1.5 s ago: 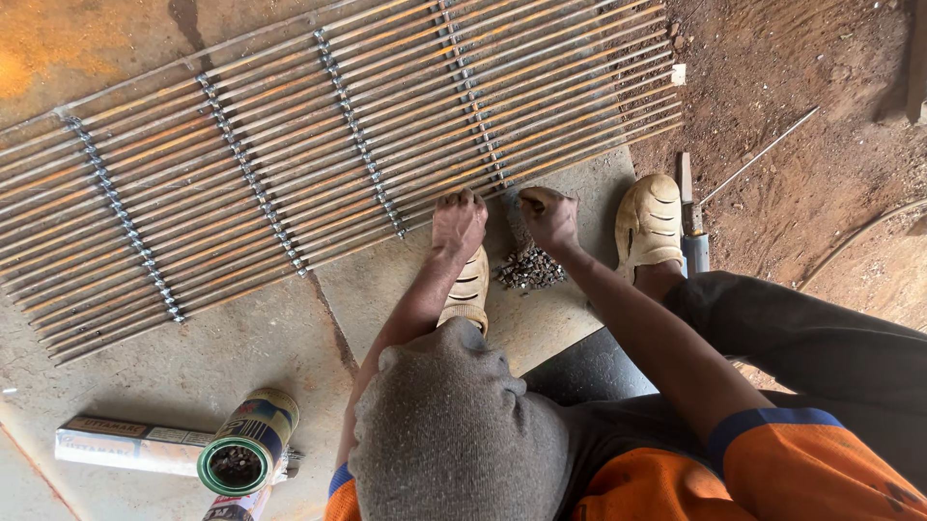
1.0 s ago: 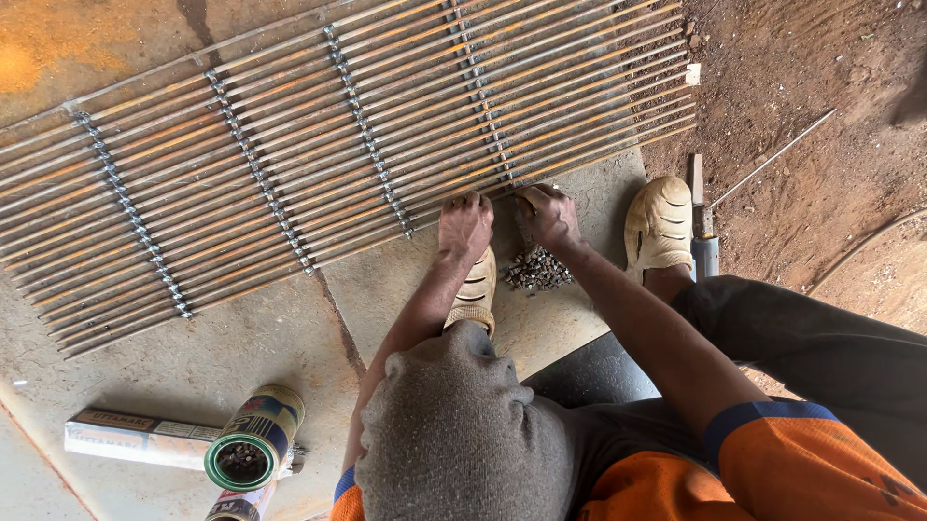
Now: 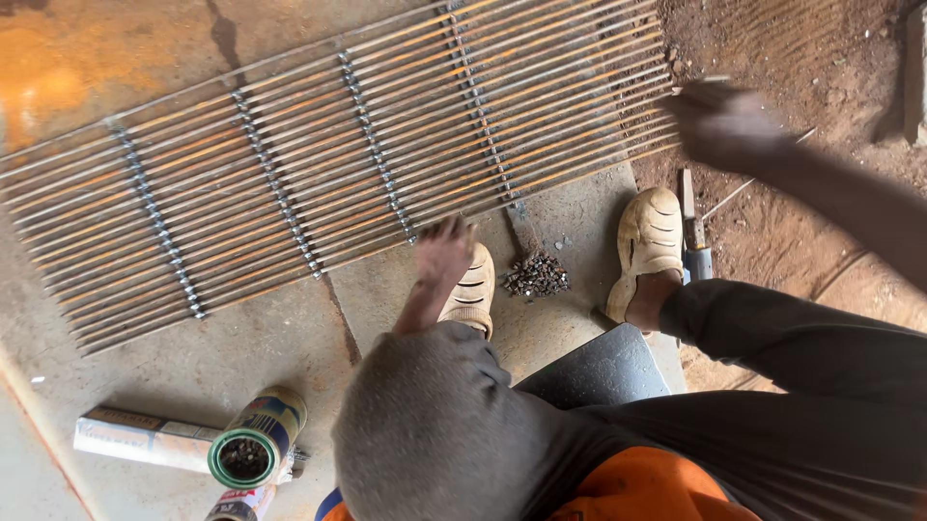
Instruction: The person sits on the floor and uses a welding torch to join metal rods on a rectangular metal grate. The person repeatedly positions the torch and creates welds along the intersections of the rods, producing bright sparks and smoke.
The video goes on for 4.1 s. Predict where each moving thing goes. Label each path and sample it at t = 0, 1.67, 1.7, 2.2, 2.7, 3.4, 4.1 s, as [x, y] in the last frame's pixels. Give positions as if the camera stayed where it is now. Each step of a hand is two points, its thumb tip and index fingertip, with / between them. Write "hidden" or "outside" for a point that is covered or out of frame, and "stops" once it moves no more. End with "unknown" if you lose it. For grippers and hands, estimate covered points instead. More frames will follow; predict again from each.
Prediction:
blue-handled welding electrode holder with rod: [698, 258] [923, 242] [914, 227] [627, 150] [662, 100] [669, 108] [675, 105]
left hand: [478, 223]/[461, 221] [387, 287]/[379, 279] [391, 277]/[384, 268] [609, 202]/[609, 156] [631, 174]/[620, 101] [640, 170]/[630, 97] [644, 170]/[632, 102]
right hand: [717, 99]/[739, 90] [882, 190]/outside [882, 190]/outside [616, 173]/[645, 79] [621, 117]/[686, 12] [633, 126]/[697, 29] [636, 115]/[699, 20]

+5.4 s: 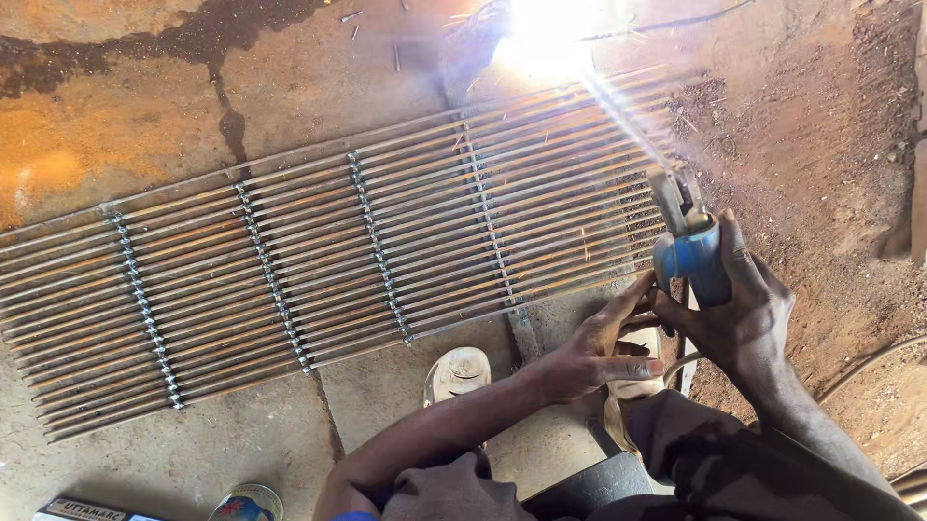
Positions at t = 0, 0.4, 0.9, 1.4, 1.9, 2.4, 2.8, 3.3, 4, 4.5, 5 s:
blue-handled welding electrode holder with rod: [690, 246] [700, 258] [615, 288] stops
left hand: [658, 371]/[653, 272] [656, 381]/[654, 282] [622, 392]/[617, 301] [617, 387]/[619, 305] [616, 384]/[619, 306] [617, 386]/[611, 300] [616, 388]/[613, 298] [614, 384]/[609, 298] [618, 392]/[620, 305] [618, 392]/[615, 306] [614, 391]/[610, 305]
right hand: [658, 299]/[726, 213] [657, 303]/[738, 224] [614, 345]/[638, 260] [611, 341]/[631, 257] [606, 343]/[630, 254] [607, 345]/[630, 255] [607, 343]/[630, 258] [603, 338]/[625, 253] [612, 339]/[634, 259] [611, 346]/[636, 258] [608, 348]/[634, 259]

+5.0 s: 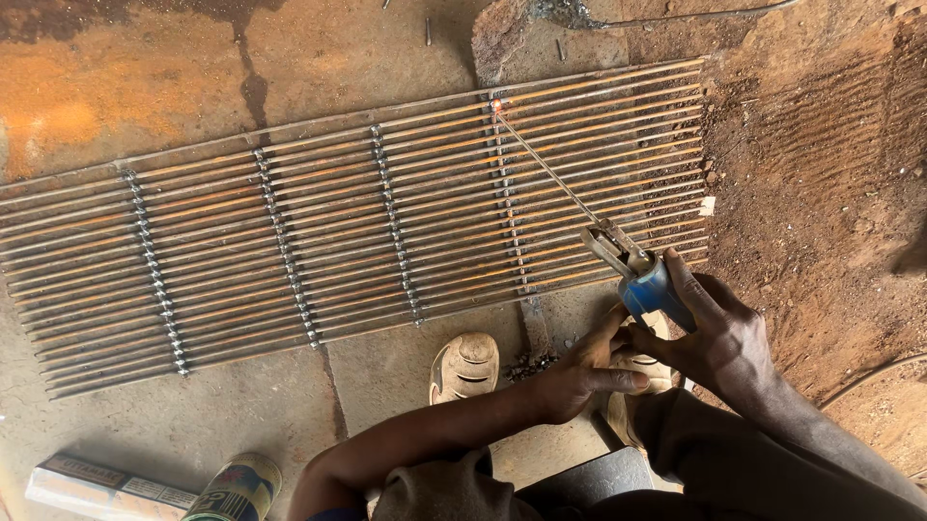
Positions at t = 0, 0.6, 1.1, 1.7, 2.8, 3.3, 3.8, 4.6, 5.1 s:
left hand: [641, 384]/[637, 299] [639, 385]/[644, 295] [642, 384]/[640, 293] [637, 375]/[641, 302] [646, 392]/[653, 301] [641, 391]/[647, 300] [641, 390]/[640, 303] [639, 387]/[643, 296] [644, 394]/[654, 311]

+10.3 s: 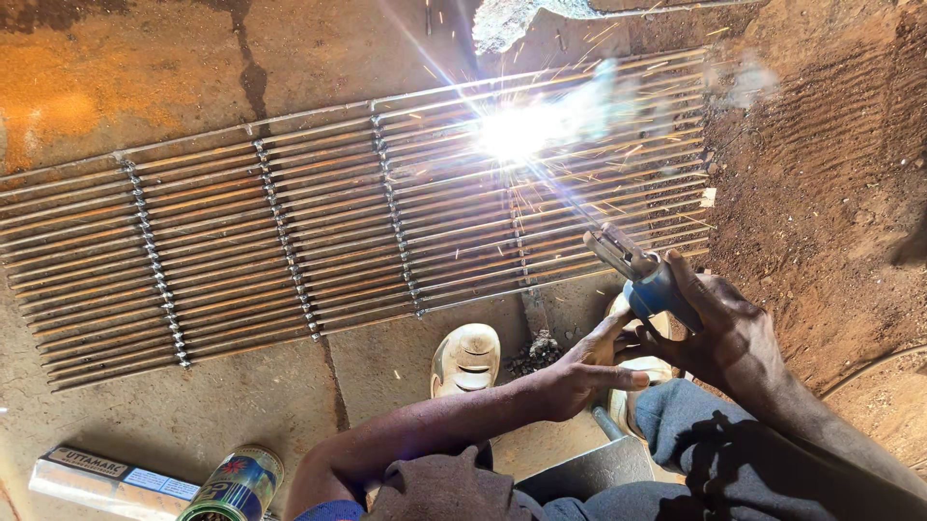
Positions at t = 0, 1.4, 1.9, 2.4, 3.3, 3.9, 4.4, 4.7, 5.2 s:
left hand: [642, 378]/[655, 304] [648, 387]/[655, 312] [644, 387]/[649, 311] [644, 390]/[654, 310] [640, 385]/[656, 312] [636, 381]/[652, 308] [646, 391]/[664, 318] [650, 394]/[668, 321] [645, 391]/[661, 322]

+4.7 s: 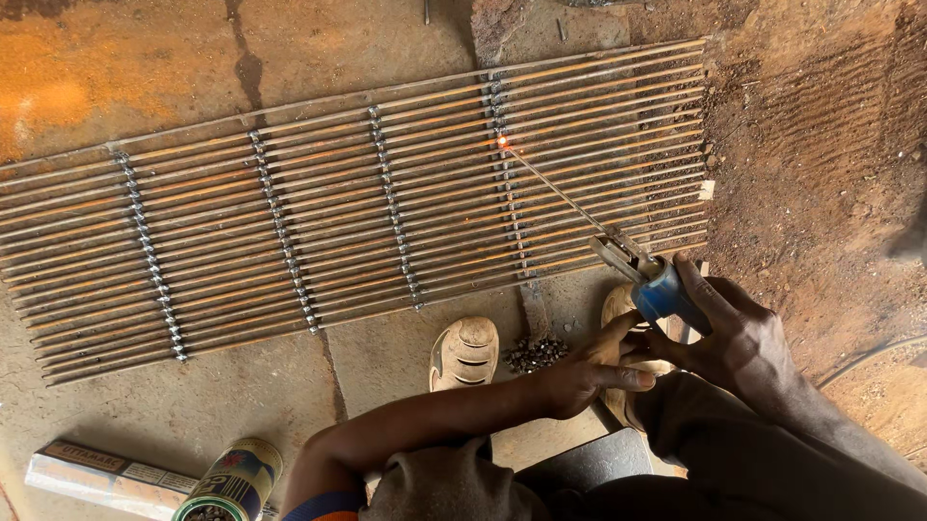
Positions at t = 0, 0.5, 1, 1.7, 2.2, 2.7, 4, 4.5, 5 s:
left hand: [650, 383]/[669, 311] [646, 381]/[661, 312] [646, 379]/[659, 310] [639, 377]/[660, 309] [631, 388]/[653, 379] [639, 387]/[660, 369] [648, 385]/[665, 324] stops
right hand: [650, 341]/[679, 257] [648, 343]/[675, 257] [644, 341]/[675, 255] [692, 295]/[668, 263] [651, 338]/[673, 255] [639, 334]/[666, 251] [650, 353]/[681, 265] stops

